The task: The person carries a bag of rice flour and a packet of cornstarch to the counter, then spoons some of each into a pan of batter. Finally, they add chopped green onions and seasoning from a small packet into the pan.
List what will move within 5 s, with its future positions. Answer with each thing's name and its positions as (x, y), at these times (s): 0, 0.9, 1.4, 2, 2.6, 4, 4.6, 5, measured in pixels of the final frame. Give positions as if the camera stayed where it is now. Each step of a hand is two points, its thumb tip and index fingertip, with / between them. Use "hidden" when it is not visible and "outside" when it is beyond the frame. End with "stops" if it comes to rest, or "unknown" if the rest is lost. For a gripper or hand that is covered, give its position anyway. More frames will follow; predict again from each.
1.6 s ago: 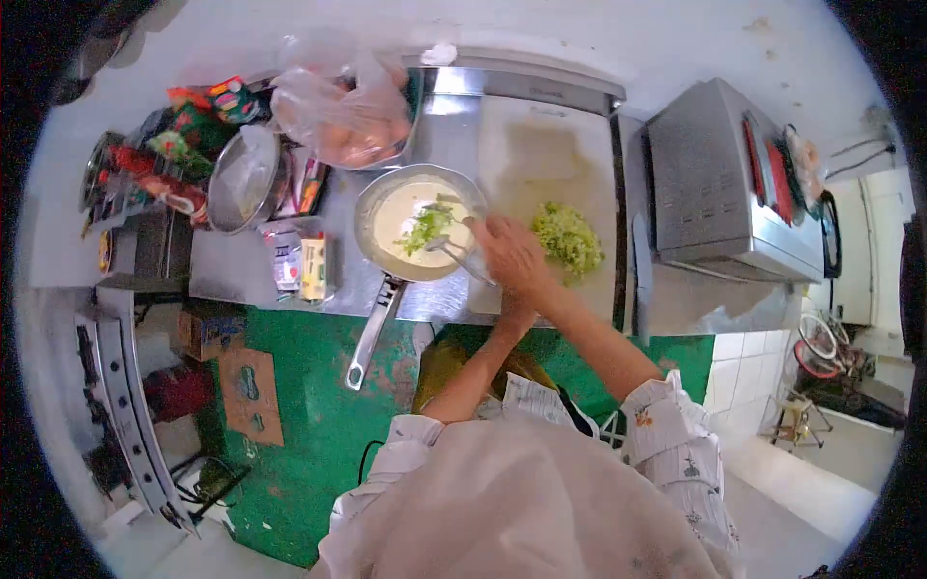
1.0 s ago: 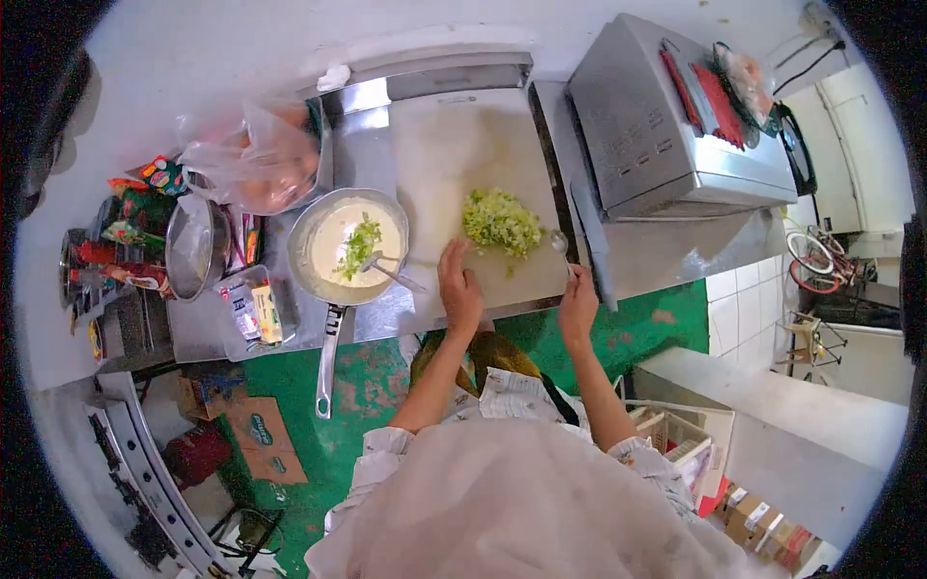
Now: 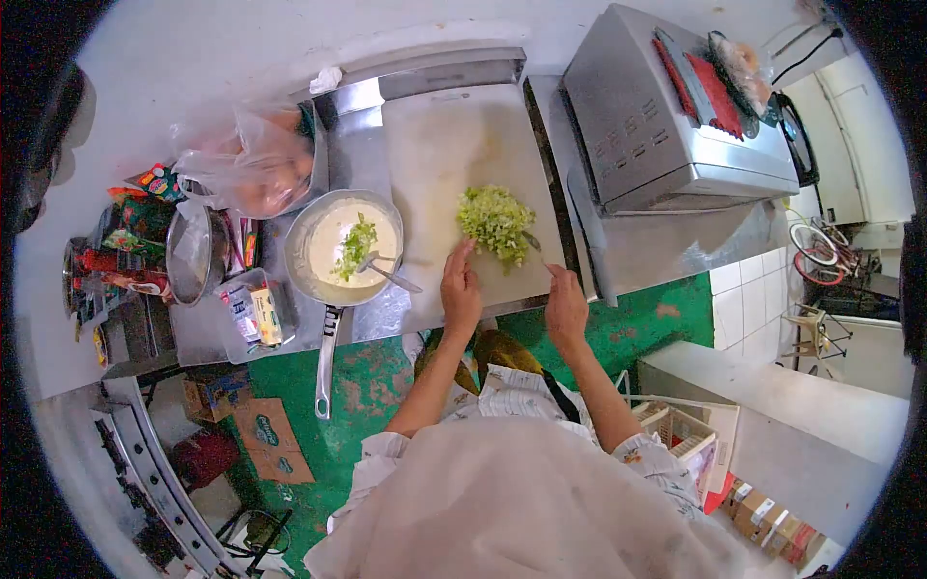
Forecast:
small metal spoon: (539, 252) (505, 273) (504, 269) (517, 266) (377, 240) (523, 288) (549, 252) (520, 264)
left hand: (467, 263)/(471, 238) (495, 255)/(489, 242) (492, 252)/(490, 242) (497, 247)/(493, 239) (355, 242)/(351, 235) (461, 273)/(465, 254) (477, 261)/(477, 238) (484, 253)/(483, 239)
right hand: (555, 279)/(553, 264) (507, 289)/(510, 271) (507, 287)/(507, 269) (526, 282)/(521, 268) (403, 247)/(393, 231) (549, 281)/(543, 283) (563, 273)/(561, 264) (523, 282)/(529, 266)

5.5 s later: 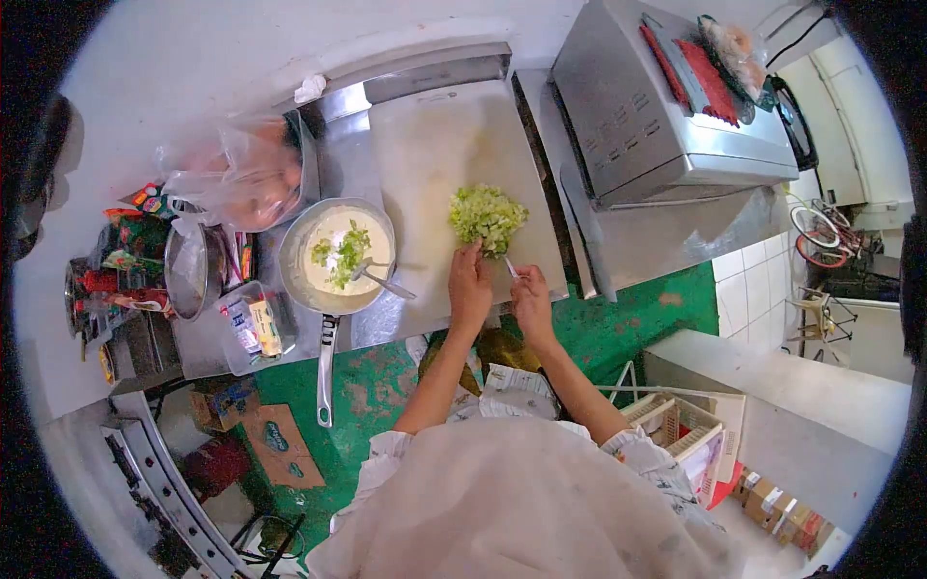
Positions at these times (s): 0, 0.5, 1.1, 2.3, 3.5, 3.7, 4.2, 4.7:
small metal spoon: (508, 263) (522, 260) (501, 252) (542, 235) (359, 151) (386, 166) (516, 230) (537, 240)
left hand: (479, 257)/(479, 233) (477, 259)/(476, 234) (475, 268)/(470, 242) (478, 275)/(479, 249) (448, 323)/(447, 301) (421, 302)/(413, 272) (503, 271)/(510, 221) (490, 266)/(493, 215)
right hand: (513, 275)/(513, 269) (529, 277)/(529, 267) (507, 260)/(505, 252) (548, 273)/(550, 247) (379, 158)/(371, 158) (422, 179)/(413, 178) (547, 251)/(537, 249) (560, 257)/(557, 250)

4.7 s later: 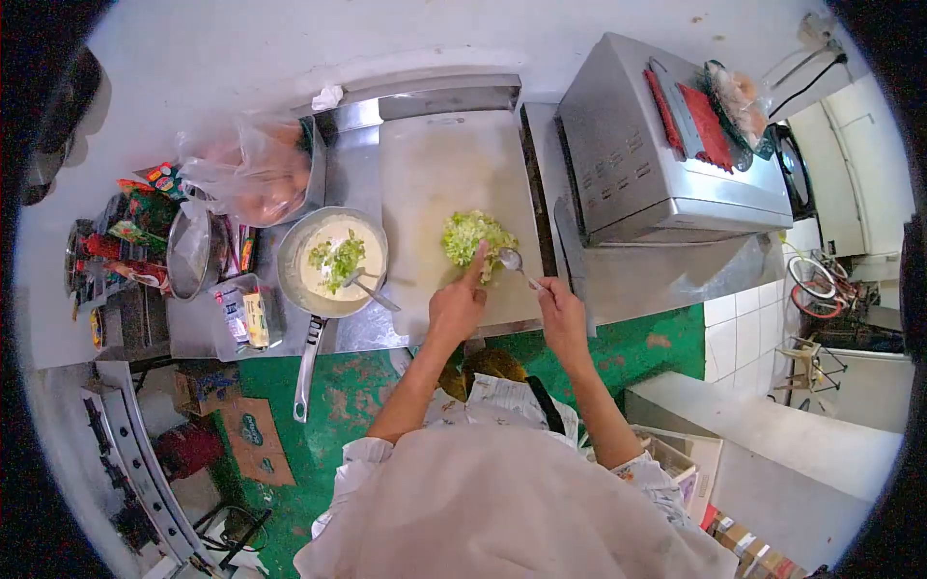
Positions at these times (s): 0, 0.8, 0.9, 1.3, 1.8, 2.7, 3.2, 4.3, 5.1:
small metal spoon: (521, 269) (500, 252) (500, 252) (503, 254) (510, 262) (505, 267) (508, 257) (355, 167) (354, 167)
left hand: (475, 289)/(482, 241) (469, 262)/(477, 248) (469, 260)/(470, 248) (484, 281)/(505, 246) (484, 279)/(505, 241) (475, 277)/(475, 233) (469, 286)/(477, 247) (241, 388)/(232, 367) (237, 311)/(233, 293)
right hand: (542, 287)/(540, 280) (524, 280)/(522, 263) (524, 275)/(521, 259) (527, 277)/(525, 262) (535, 282)/(533, 268) (528, 283)/(531, 275) (530, 273)/(530, 266) (371, 162)/(373, 164) (278, 246)/(279, 236)

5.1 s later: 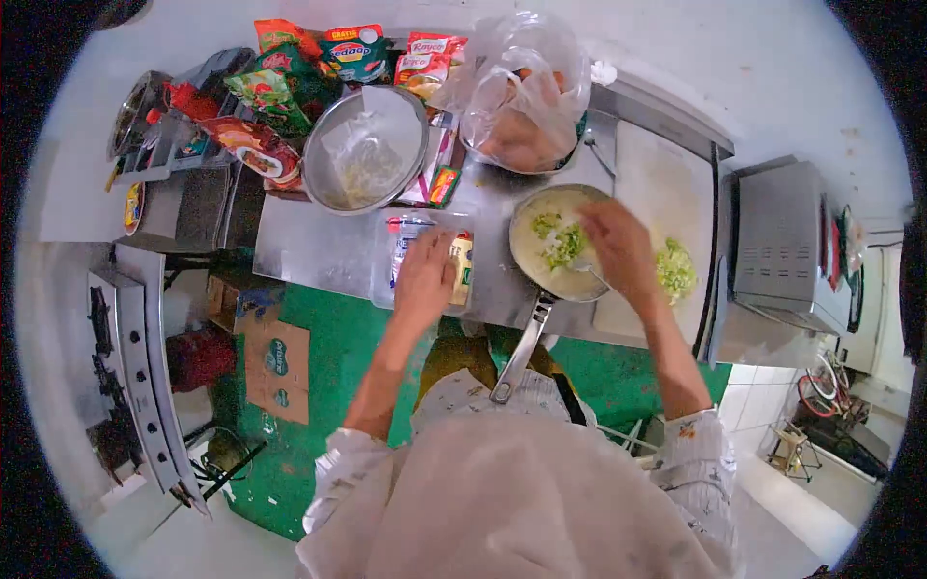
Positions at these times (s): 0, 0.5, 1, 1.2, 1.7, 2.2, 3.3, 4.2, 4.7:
yellow-green seasoning packet: (459, 269) (463, 256) (554, 257) (594, 297) (662, 330) (686, 329) (665, 312) (642, 278) (624, 272)
left hand: (445, 254)/(450, 232) (445, 254)/(432, 245) (544, 232)/(525, 215) (599, 266)/(564, 243) (667, 337)/(665, 288) (680, 322)/(657, 320) (650, 313)/(663, 300) (606, 260)/(616, 238) (592, 239)/(616, 228)
right hand: (588, 216)/(586, 204) (523, 272)/(519, 251) (569, 272)/(576, 260) (607, 292)/(621, 291) (689, 307)/(699, 301) (724, 330)/(738, 322) (704, 318)/(712, 312) (694, 286)/(681, 269) (662, 283)/(657, 276)

